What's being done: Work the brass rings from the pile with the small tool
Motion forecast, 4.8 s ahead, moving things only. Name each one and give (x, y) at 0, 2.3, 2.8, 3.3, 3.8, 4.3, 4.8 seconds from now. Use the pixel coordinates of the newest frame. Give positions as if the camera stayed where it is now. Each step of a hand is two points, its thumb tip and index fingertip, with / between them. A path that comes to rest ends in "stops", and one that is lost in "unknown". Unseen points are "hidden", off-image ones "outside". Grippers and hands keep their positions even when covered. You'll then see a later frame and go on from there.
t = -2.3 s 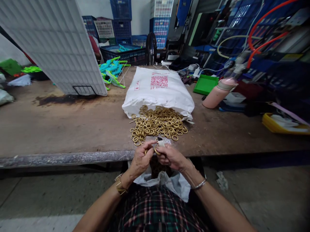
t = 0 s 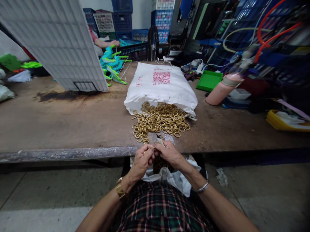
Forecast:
small knife with white handle: (160, 140) (163, 141) (165, 141) (168, 142) (170, 142) (169, 147) (161, 152)
brass ring: (154, 148) hidden hidden hidden (164, 145) (162, 148) (159, 150)
right hand: (153, 143)/(155, 151) (157, 145)/(157, 146) (170, 118)/(166, 122) unknown

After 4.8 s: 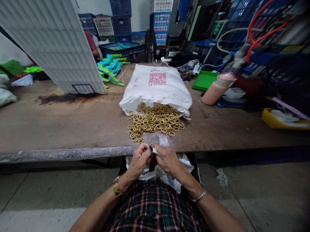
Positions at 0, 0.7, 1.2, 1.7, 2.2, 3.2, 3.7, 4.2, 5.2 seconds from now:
small knife with white handle: (155, 151) (155, 131) (150, 128) (161, 127) (165, 134) (161, 141) (153, 148) (153, 135) (156, 143)
brass ring: (150, 149) (148, 157) hidden hidden hidden hidden hidden hidden hidden
brass ring: hidden hidden hidden (156, 128) (157, 139) (152, 146) (148, 147) (147, 155) hidden
left hand: (152, 148)/(150, 152) (150, 154)/(153, 161) (144, 151)/(144, 155) (146, 143)/(145, 145) (153, 144)/(157, 139) (150, 145)/(149, 150) (149, 145)/(147, 150) (148, 149)/(150, 157) (144, 142)/(145, 145)
right hand: (157, 154)/(154, 153) (154, 132)/(153, 130) (149, 130)/(151, 127) (156, 129)/(156, 130) (158, 139)/(158, 138) (155, 142)/(155, 147) (155, 151)/(152, 151) (153, 136)/(153, 135) (151, 143)/(149, 143)

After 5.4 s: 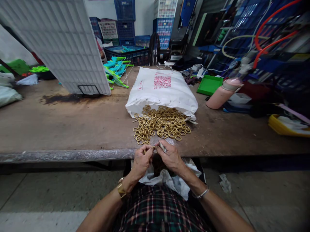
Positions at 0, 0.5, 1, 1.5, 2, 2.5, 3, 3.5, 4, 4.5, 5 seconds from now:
small knife with white handle: (162, 146) (162, 146) (162, 149) (158, 152) (160, 141) (152, 133) (157, 135) (163, 144) (164, 147) (163, 147) (162, 152)
brass ring: (155, 148) (155, 148) (155, 149) (154, 149) (165, 168) hidden hidden hidden hidden hidden hidden
left hand: (154, 148)/(154, 151) (156, 149)/(155, 153) (155, 148)/(153, 153) (154, 149)/(152, 153) (165, 166)/(162, 172) (160, 162)/(160, 162) (158, 164)/(157, 163) (153, 150)/(152, 148) (155, 148)/(155, 151) (158, 150)/(157, 156) (156, 149)/(155, 154)
right hand: (157, 147)/(156, 148) (156, 145)/(159, 152) (159, 149)/(159, 154) (159, 154)/(156, 156) (161, 144)/(159, 143) (153, 135)/(154, 133) (155, 136)/(155, 135) (159, 144)/(159, 145) (158, 146)/(160, 153) (158, 148)/(159, 153) (162, 153)/(160, 156)

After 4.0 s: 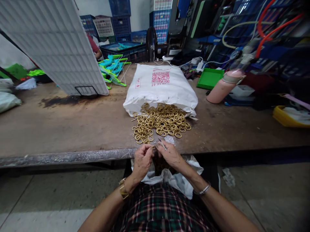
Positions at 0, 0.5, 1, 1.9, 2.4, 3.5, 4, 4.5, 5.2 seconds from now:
small knife with white handle: (163, 145) (163, 145) (161, 150) (154, 136) (154, 135) (160, 143) (159, 143) (156, 152) (160, 142)
brass ring: (154, 148) (156, 149) (155, 149) (150, 153) (144, 158) hidden hidden hidden hidden
brass ring: hidden hidden hidden hidden hidden (152, 148) (152, 149) (150, 149) (163, 164)
left hand: (154, 147)/(154, 150) (157, 149)/(157, 154) (155, 148)/(154, 152) (151, 151)/(152, 153) (146, 148)/(147, 151) (151, 152)/(153, 152) (152, 150)/(153, 155) (150, 149)/(150, 153) (158, 164)/(158, 171)
right hand: (157, 144)/(159, 152) (157, 146)/(159, 152) (161, 152)/(159, 155) (153, 139)/(154, 137) (155, 138)/(154, 136) (153, 145)/(155, 153) (153, 144)/(153, 150) (159, 156)/(155, 156) (161, 146)/(159, 146)

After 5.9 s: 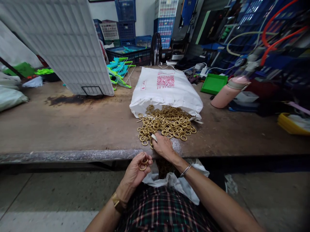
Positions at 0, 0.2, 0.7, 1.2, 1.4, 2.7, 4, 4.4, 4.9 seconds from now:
small knife with white handle: (154, 137) (157, 138) (164, 146) (164, 144) (164, 143) (162, 149) (155, 154) stops
brass ring: hidden hidden (156, 149) (156, 149) (156, 151) (157, 153) (150, 151) (150, 152) (150, 154)
left hand: (146, 154)/(147, 156) (148, 150)/(148, 153) (155, 147)/(155, 151) (156, 150)/(158, 153) (157, 150)/(157, 153) (155, 153)/(154, 159) (151, 151)/(150, 154) (151, 152)/(151, 156) (152, 153)/(151, 157)
right hand: (154, 139)/(155, 138) (157, 140)/(156, 139) (158, 146)/(158, 150) (158, 145)/(159, 154) (157, 145)/(159, 151) (164, 152)/(161, 152) (157, 156)/(154, 157) (158, 157)/(154, 158) (159, 160)/(155, 158)

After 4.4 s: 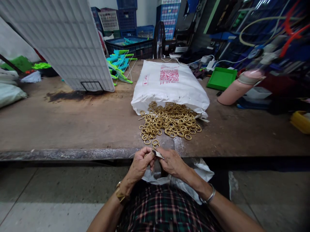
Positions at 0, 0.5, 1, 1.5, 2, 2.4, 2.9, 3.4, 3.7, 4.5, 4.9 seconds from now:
small knife with white handle: (158, 154) (158, 156) (159, 154) (163, 138) (158, 136) (165, 138) (172, 147) (178, 147) (176, 148) (167, 153) (162, 147)
brass ring: (153, 153) (153, 154) (154, 153) (150, 155) (149, 155) (144, 165) (156, 163) hidden hidden hidden (146, 164)
brass ring: hidden hidden hidden hidden hidden (158, 142) (163, 149) (169, 150) (169, 152) (165, 151) (148, 153)
left hand: (154, 152)/(154, 156) (155, 154)/(154, 157) (155, 155)/(153, 159) (152, 159)/(153, 163) (151, 157)/(153, 159) (147, 153)/(149, 158) (160, 150)/(160, 151) (170, 150)/(167, 155) (171, 151)/(170, 156) (169, 152)/(166, 158) (149, 149)/(148, 155)
right hand: (161, 157)/(157, 158) (162, 159)/(157, 158) (163, 157)/(159, 153) (164, 141)/(163, 140) (158, 139)/(159, 137) (162, 139)/(162, 141) (167, 147)/(164, 147) (172, 146)/(173, 153) (170, 148)/(172, 153) (172, 156)/(168, 154) (161, 150)/(161, 147)

